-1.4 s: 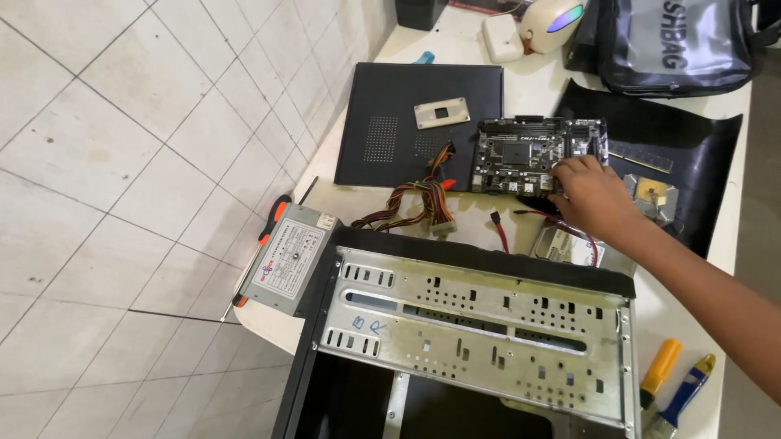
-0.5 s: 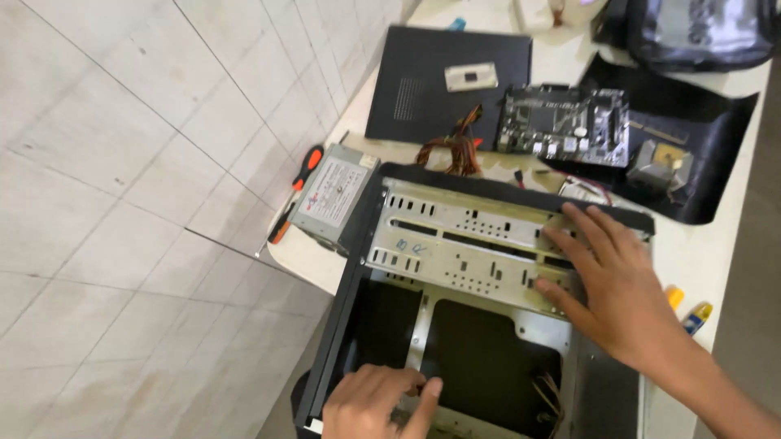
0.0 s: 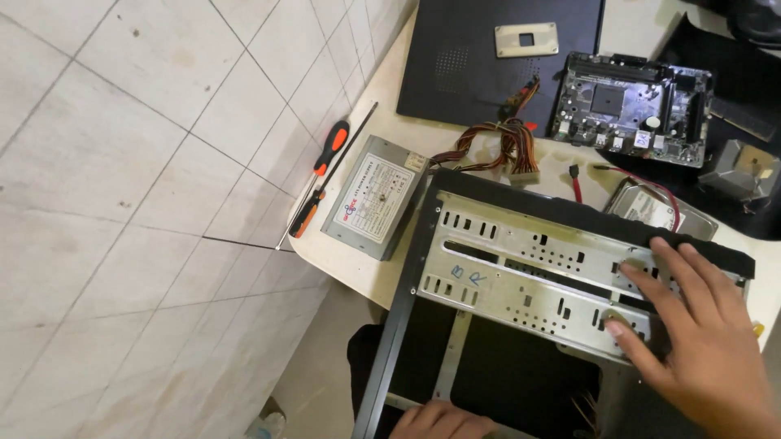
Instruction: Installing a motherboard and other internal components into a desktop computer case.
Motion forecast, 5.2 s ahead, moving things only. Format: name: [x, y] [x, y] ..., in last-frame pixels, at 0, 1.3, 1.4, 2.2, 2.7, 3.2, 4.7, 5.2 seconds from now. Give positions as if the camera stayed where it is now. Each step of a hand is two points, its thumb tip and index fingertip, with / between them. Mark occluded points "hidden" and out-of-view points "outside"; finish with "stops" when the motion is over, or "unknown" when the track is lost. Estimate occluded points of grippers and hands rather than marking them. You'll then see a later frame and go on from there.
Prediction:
open desktop computer case: [549, 341] [545, 366] [540, 364] [537, 349] [536, 344] [554, 343] stops
black motherboard: [632, 110] [632, 110] [632, 110] [632, 110] [632, 110] [632, 110] [617, 130] [625, 129]
silver CPU backplate: [526, 40] [526, 40] [526, 40] [523, 54] [575, 63] [626, 101] [634, 101] [634, 101]
black vented case side panel: [494, 55] [494, 55] [494, 55] [494, 55] [494, 55] [494, 55] outside outside
left hand: outside/[498, 432] [527, 278]/[511, 314] [506, 174]/[495, 199] [509, 78]/[504, 36] [560, 95]/[555, 61] [611, 128]/[598, 86] outside outside
right hand: [612, 329]/[625, 266] [659, 282]/[714, 240] [656, 281]/[712, 239] [650, 293]/[706, 247] [648, 289]/[707, 243] [650, 286]/[708, 243] [588, 161]/[586, 172] [602, 161]/[591, 161]

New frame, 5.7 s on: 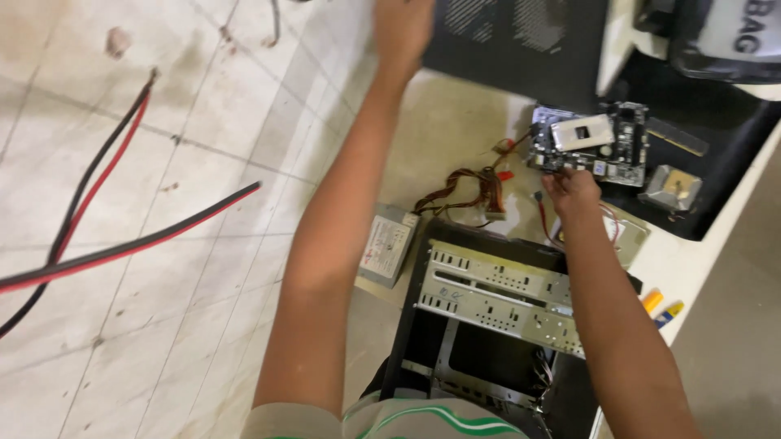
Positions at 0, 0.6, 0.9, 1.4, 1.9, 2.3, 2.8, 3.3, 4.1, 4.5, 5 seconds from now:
black motherboard: [588, 143] [594, 136] [597, 136] [590, 137] [595, 136] [616, 127] [541, 96] [508, 95] [653, 82] stops
silver CPU backplate: [582, 133] [582, 133] [582, 133] [582, 133] [582, 133] [580, 127] [482, 101] [454, 102] [461, 100] stops
black vented case side panel: [515, 24] [451, 65] [464, 55] [468, 92] [474, 86] stops
multicolored power supply cable bundle: [467, 191] [467, 191] [467, 191] [467, 191] [467, 191] [467, 191] [467, 191] [467, 191] [504, 195] [525, 194] [552, 185]
left hand: outside [393, 61]/[394, 67] [403, 62]/[390, 49] [413, 128]/[391, 103] [504, 122]/[490, 115] [532, 149]/[527, 134] [453, 137]/[439, 124] [434, 137]/[415, 130] [501, 165]/[517, 142] [498, 160]/[531, 140] [500, 152]/[518, 138]
right hand: [567, 172]/[562, 170] [569, 175]/[564, 171] [567, 175]/[563, 171] [559, 171]/[553, 173] [555, 172]/[555, 180] [560, 163]/[570, 173] [483, 140]/[493, 140] [527, 144]/[535, 137] [511, 171]/[516, 175] [510, 181]/[515, 180] [544, 163]/[549, 169]

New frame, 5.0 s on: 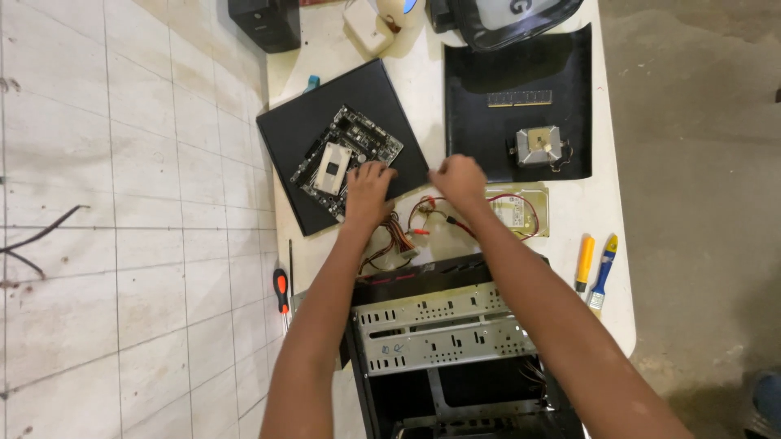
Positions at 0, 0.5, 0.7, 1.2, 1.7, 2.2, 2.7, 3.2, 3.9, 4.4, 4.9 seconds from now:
flexible black mat: [517, 107] [517, 107] [521, 107] [515, 112] [460, 136] [393, 129] [349, 141] [347, 146] [422, 133] [501, 143] [502, 112]
square metal CPU heatsink: [537, 146] [538, 140] [540, 140] [541, 140] [476, 141] [385, 158] [337, 180] [341, 191] [423, 170] [495, 169] [501, 131]
RAM stick: [520, 99] [520, 99] [520, 99] [520, 99] [459, 122] [393, 112] [348, 126] [349, 133] [430, 117] [504, 134] [503, 101]
left hand: [386, 196]/[393, 177] [448, 159]/[437, 153] [471, 146]/[444, 144] [465, 138]/[452, 138] [415, 162]/[410, 162] [343, 174]/[330, 174] [296, 199]/[301, 196] [300, 210]/[306, 205] [369, 178]/[358, 178] [446, 168]/[435, 160] [453, 139]/[435, 134]
right hand: [427, 185]/[437, 186] [512, 157]/[566, 118] [515, 162]/[565, 120] [521, 163]/[562, 122] [458, 172]/[492, 118] [383, 194]/[404, 126] [338, 215]/[347, 142] [339, 228]/[353, 151] [505, 141]/[501, 104] [563, 157]/[571, 130] [564, 121]/[569, 99]

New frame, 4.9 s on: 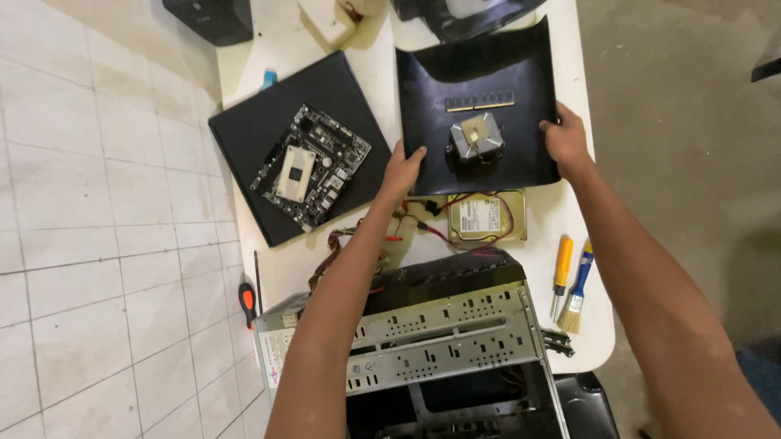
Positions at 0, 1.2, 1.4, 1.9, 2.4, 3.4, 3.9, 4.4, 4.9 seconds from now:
open desktop computer case: [433, 370] [433, 370] [443, 382] [444, 381] [442, 385] [468, 378] [474, 380] [475, 378] [463, 377]
flexible black mat: [477, 113] [496, 128] stops
silver hard drive: [487, 217] [487, 217] [485, 223] [488, 225] [518, 198] [504, 223] stops
red SATA cable: [475, 221] [475, 221] [466, 227] [469, 230] [502, 207] [495, 220] stops
multicolored power supply cable bundle: [345, 250] [345, 250] [345, 250] [345, 250] [345, 250] [345, 250] [338, 262] [339, 255] [344, 270]
left hand: [425, 147]/[407, 139] [432, 247]/[435, 227] [437, 277]/[439, 272] [430, 274]/[432, 275] [429, 280]/[430, 286] [364, 421]/[316, 406] [357, 429]/[330, 402] [356, 428]/[331, 401] [347, 428]/[326, 402]
right hand: [541, 124]/[547, 99] [540, 142]/[553, 118] [493, 240]/[487, 200] [517, 254]/[482, 205] [543, 242]/[520, 190] [377, 262]/[382, 226] [349, 245]/[355, 243] [347, 244]/[344, 230] [360, 268]/[356, 246]

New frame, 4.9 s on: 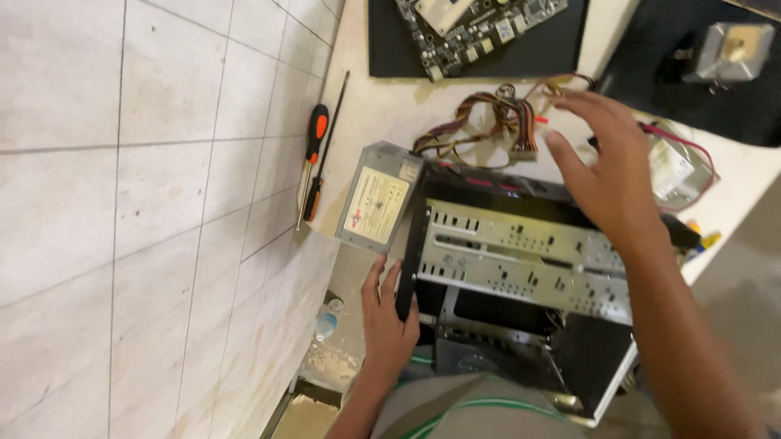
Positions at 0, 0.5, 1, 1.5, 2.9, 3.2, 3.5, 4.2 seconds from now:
open desktop computer case: [525, 293] [519, 281] [517, 285] [521, 288] [466, 248] [463, 250] [461, 246] [462, 256]
right hand: [548, 136]/[553, 105] [610, 333]/[645, 323] [626, 328]/[628, 319] [629, 327]/[631, 317] [551, 371]/[558, 361] [552, 367]/[558, 356] [542, 362]/[549, 354] [553, 356]/[555, 356]

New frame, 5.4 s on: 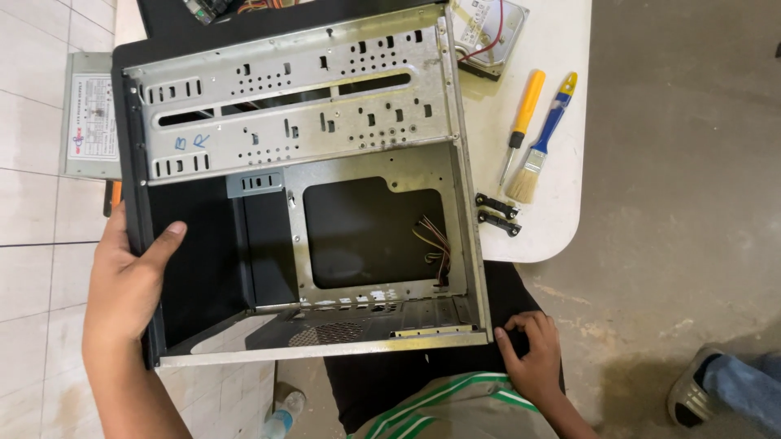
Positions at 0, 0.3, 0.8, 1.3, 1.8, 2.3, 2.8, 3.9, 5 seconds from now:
open desktop computer case: [299, 185] [303, 179] [302, 179] [305, 179] [307, 180] [305, 179] [305, 179] [313, 185] [322, 177]
left hand: [177, 223]/[167, 197] [176, 223]/[164, 196] [177, 222]/[164, 194] [177, 222]/[164, 195] [175, 222]/[160, 190] [176, 222]/[159, 191] [177, 223]/[163, 193] [179, 219]/[161, 187] [177, 214]/[147, 169]

